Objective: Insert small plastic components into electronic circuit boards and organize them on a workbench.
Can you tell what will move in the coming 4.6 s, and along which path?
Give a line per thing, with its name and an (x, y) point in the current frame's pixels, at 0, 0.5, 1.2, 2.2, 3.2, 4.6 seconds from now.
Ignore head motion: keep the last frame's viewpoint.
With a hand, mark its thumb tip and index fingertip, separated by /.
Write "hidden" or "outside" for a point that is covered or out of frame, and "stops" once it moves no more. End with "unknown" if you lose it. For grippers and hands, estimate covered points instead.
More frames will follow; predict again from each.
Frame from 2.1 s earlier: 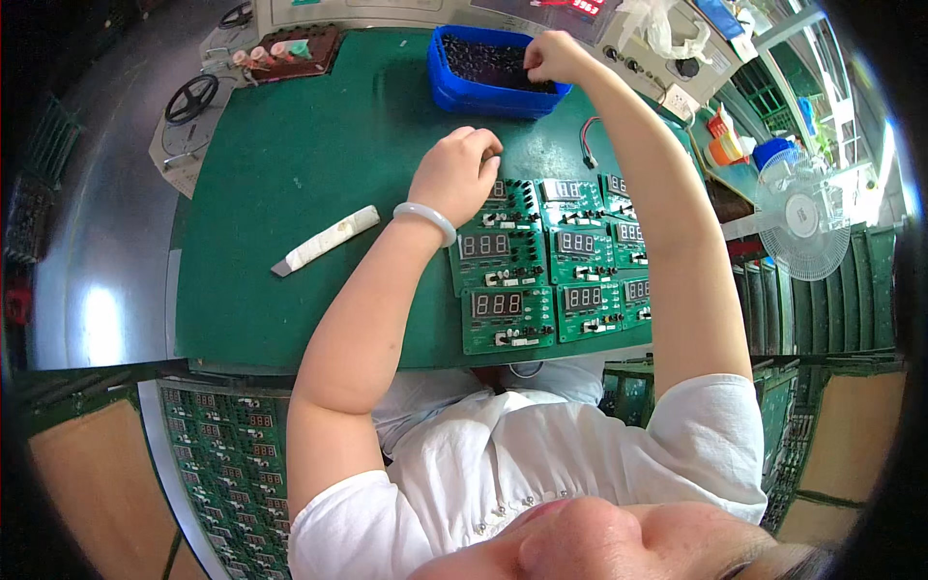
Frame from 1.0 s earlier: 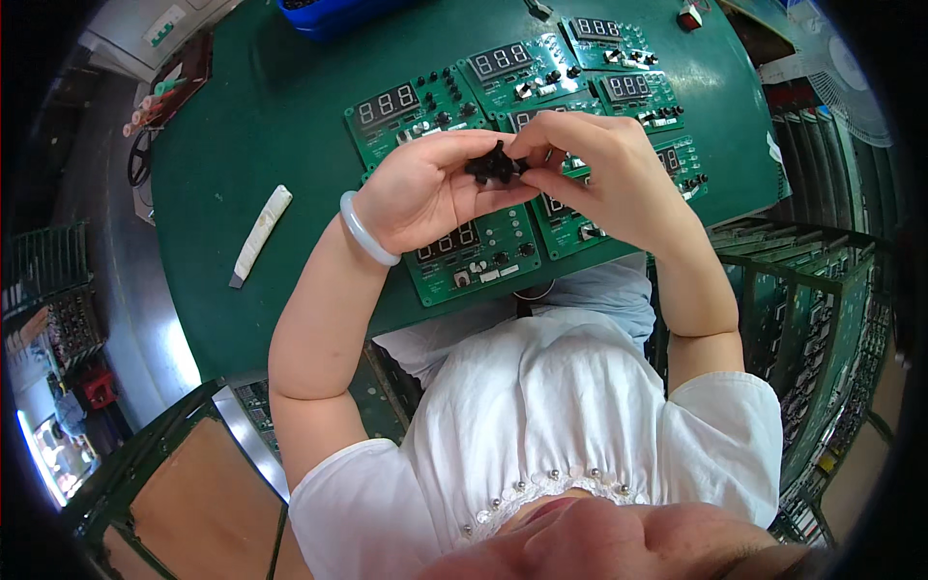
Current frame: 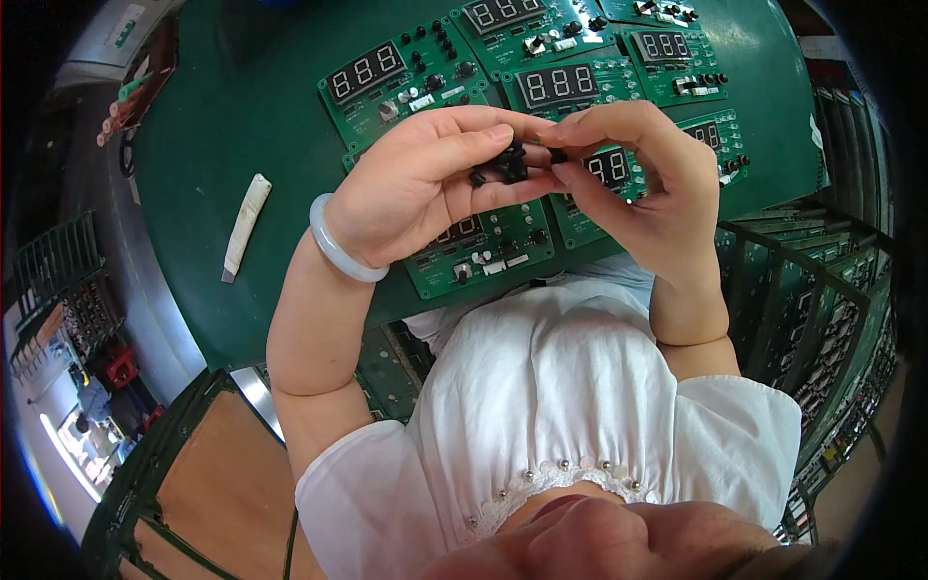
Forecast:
handful of small black plastic caps: (502, 164) (512, 157) (502, 152) (473, 137) (456, 94) (472, 93)
left hand: (504, 120)/(558, 130) (495, 119)/(550, 124) (499, 119)/(543, 120) (475, 75)/(504, 104) (426, 44)/(477, 77) (438, 54)/(507, 59)
right hand: (576, 162)/(567, 133) (571, 162)/(568, 135) (553, 190)/(540, 169) (511, 166)/(502, 145) (549, 191)/(530, 177) (552, 193)/(554, 185)

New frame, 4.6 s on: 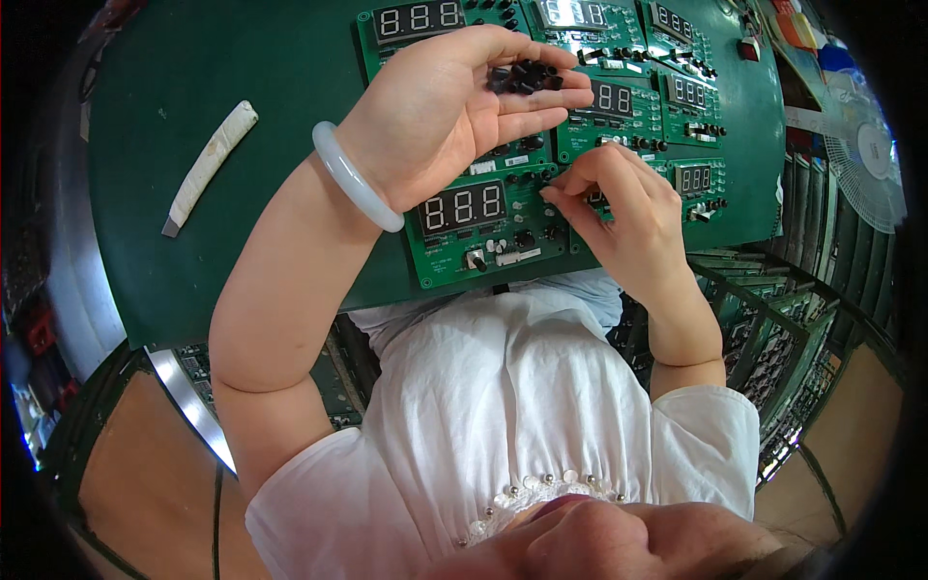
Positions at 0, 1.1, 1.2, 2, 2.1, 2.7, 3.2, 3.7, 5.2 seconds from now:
handful of small black plastic caps: (523, 78) (541, 102) (544, 102) (550, 107) (552, 110) (563, 116) (568, 116) (570, 118) (547, 118)
left hand: (513, 29)/(564, 59) (520, 53)/(589, 85) (521, 52)/(589, 85) (531, 55)/(597, 95) (528, 58)/(592, 98) (554, 84)/(596, 95) (561, 93)/(593, 102) (562, 96)/(593, 104) (567, 85)/(594, 90)
right hand: (565, 196)/(578, 189) (595, 122)/(596, 103) (598, 124)/(599, 105) (621, 127)/(633, 114) (613, 136)/(623, 121) (618, 124)/(622, 103) (602, 127)/(607, 107) (602, 129)/(612, 113) (615, 106)/(617, 91)

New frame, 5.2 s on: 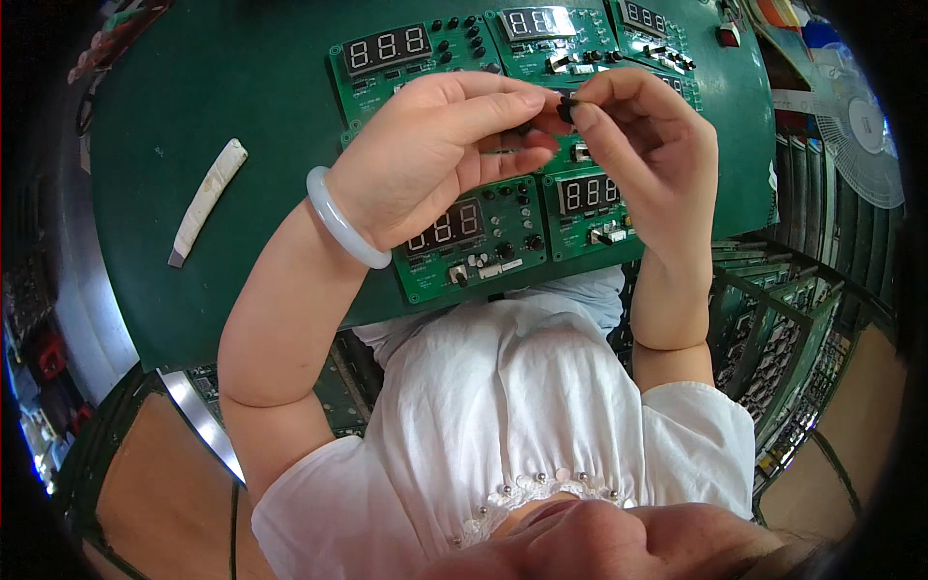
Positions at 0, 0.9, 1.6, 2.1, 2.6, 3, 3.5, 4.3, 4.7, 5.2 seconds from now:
handful of small black plastic caps: (518, 132) hidden hidden hidden hidden hidden hidden (408, 219) (409, 225) (402, 226)
left hand: (533, 99)/(563, 99) (520, 111)/(522, 102) (493, 162)/(524, 155) (463, 213)/(484, 208) (461, 217)/(480, 212) (447, 213)/(469, 208) (452, 195)/(476, 186) (363, 216)/(416, 150) (401, 220)/(424, 159) (389, 218)/(415, 159)
right hand: (583, 114)/(584, 98) (548, 124)/(541, 110) (546, 214)/(556, 204) (522, 211)/(527, 209) (567, 195)/(562, 189) (592, 224)/(589, 214) (538, 240)/(542, 236) (506, 221)/(515, 212) (483, 218)/(480, 198) (499, 206)/(510, 192)

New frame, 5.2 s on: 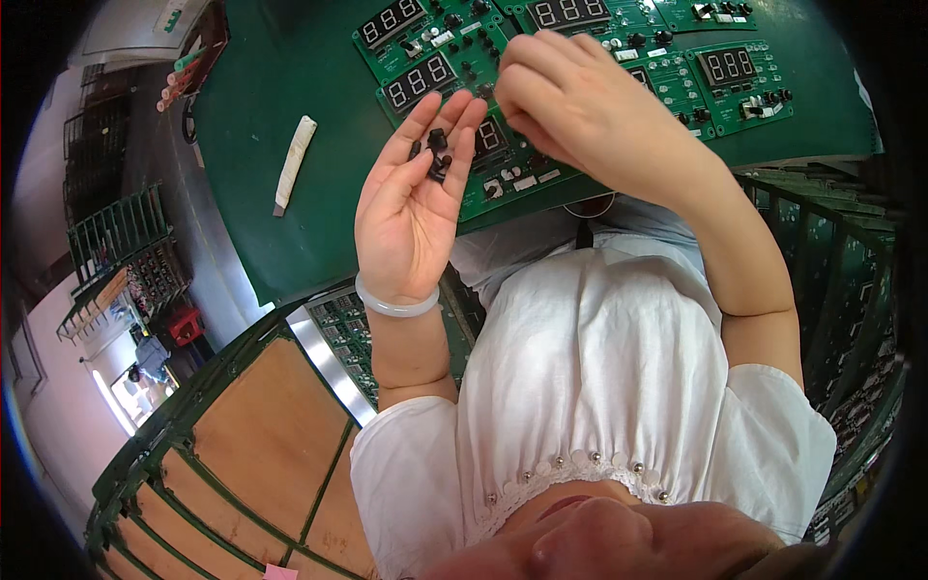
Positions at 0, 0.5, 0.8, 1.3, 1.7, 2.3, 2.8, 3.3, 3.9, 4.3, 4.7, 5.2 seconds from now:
handful of small black plastic caps: (435, 154) (448, 154) (455, 149) hidden hidden hidden hidden hidden hidden hidden hidden hidden
left hand: (419, 148)/(437, 98) (427, 142)/(457, 117) (430, 144)/(468, 122) (440, 141)/(477, 130) (446, 125)/(488, 138) (473, 173)/(513, 124) (481, 163)/(521, 132) (483, 178)/(519, 130) (480, 175)/(515, 113) (485, 178)/(525, 137) (481, 183)/(524, 144) (479, 187)/(524, 155)
right hand: (529, 124)/(529, 106) (571, 127)/(576, 119) (568, 129)/(573, 118) (551, 144)/(552, 131) (516, 162)/(497, 134) (551, 147)/(560, 139) (548, 152)/(556, 144) (570, 126)/(554, 102) (564, 126)/(552, 103) (566, 136)/(532, 107) (581, 142)/(565, 114) (591, 169)/(560, 131)

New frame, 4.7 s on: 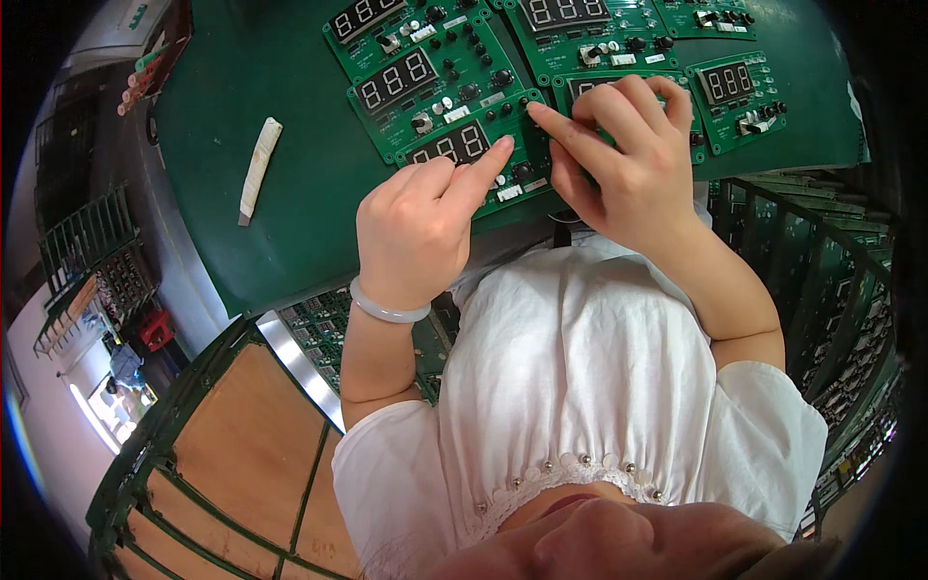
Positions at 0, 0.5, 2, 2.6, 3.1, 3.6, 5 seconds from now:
handful of small black plastic caps: hidden hidden hidden (641, 213) (676, 231) (671, 224) (675, 220)
left hand: (460, 188)/(508, 149) (458, 193)/(507, 159) (531, 177)/(554, 219) (618, 174)/(670, 159) (662, 189)/(711, 185) (657, 188)/(703, 171) (667, 199)/(708, 163)
right hand: (568, 148)/(554, 119) (577, 176)/(547, 137) (642, 176)/(624, 136) (705, 218)/(711, 202) (709, 239)/(699, 212) (715, 234)/(715, 214) (700, 258)/(708, 245)

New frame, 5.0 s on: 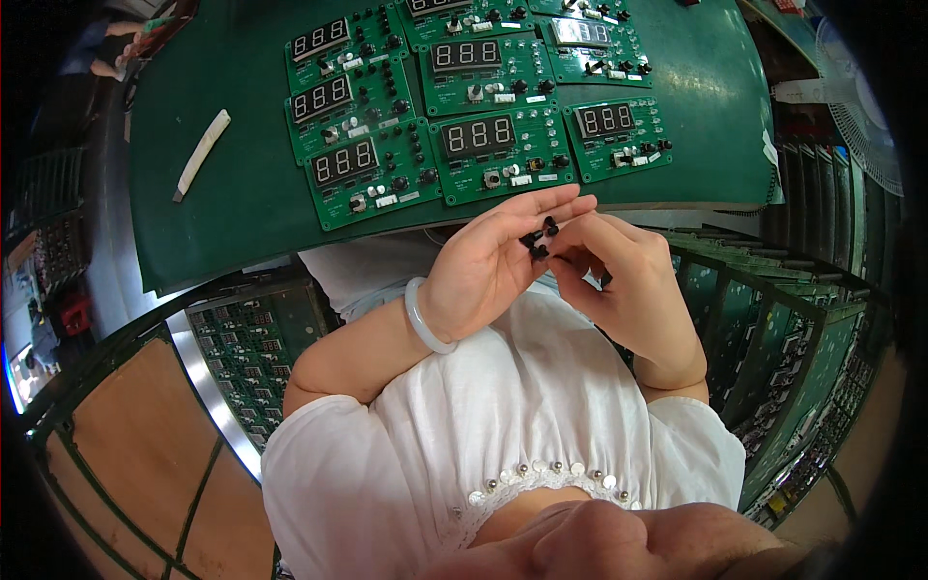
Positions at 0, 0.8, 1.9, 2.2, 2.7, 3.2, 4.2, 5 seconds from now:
left hand: (529, 216)/(579, 191) (533, 212)/(572, 178) (457, 194)/(445, 212) (460, 198)/(447, 215) (485, 170)/(505, 130) (503, 163)/(518, 132) (514, 162)/(532, 128) (507, 166)/(547, 125)
right hand: (564, 273)/(569, 257) (553, 262)/(552, 247) (544, 136)/(536, 117) (552, 134)/(539, 116) (553, 127)/(543, 112) (554, 130)/(548, 116) (566, 127)/(560, 114) (570, 132)/(586, 125)

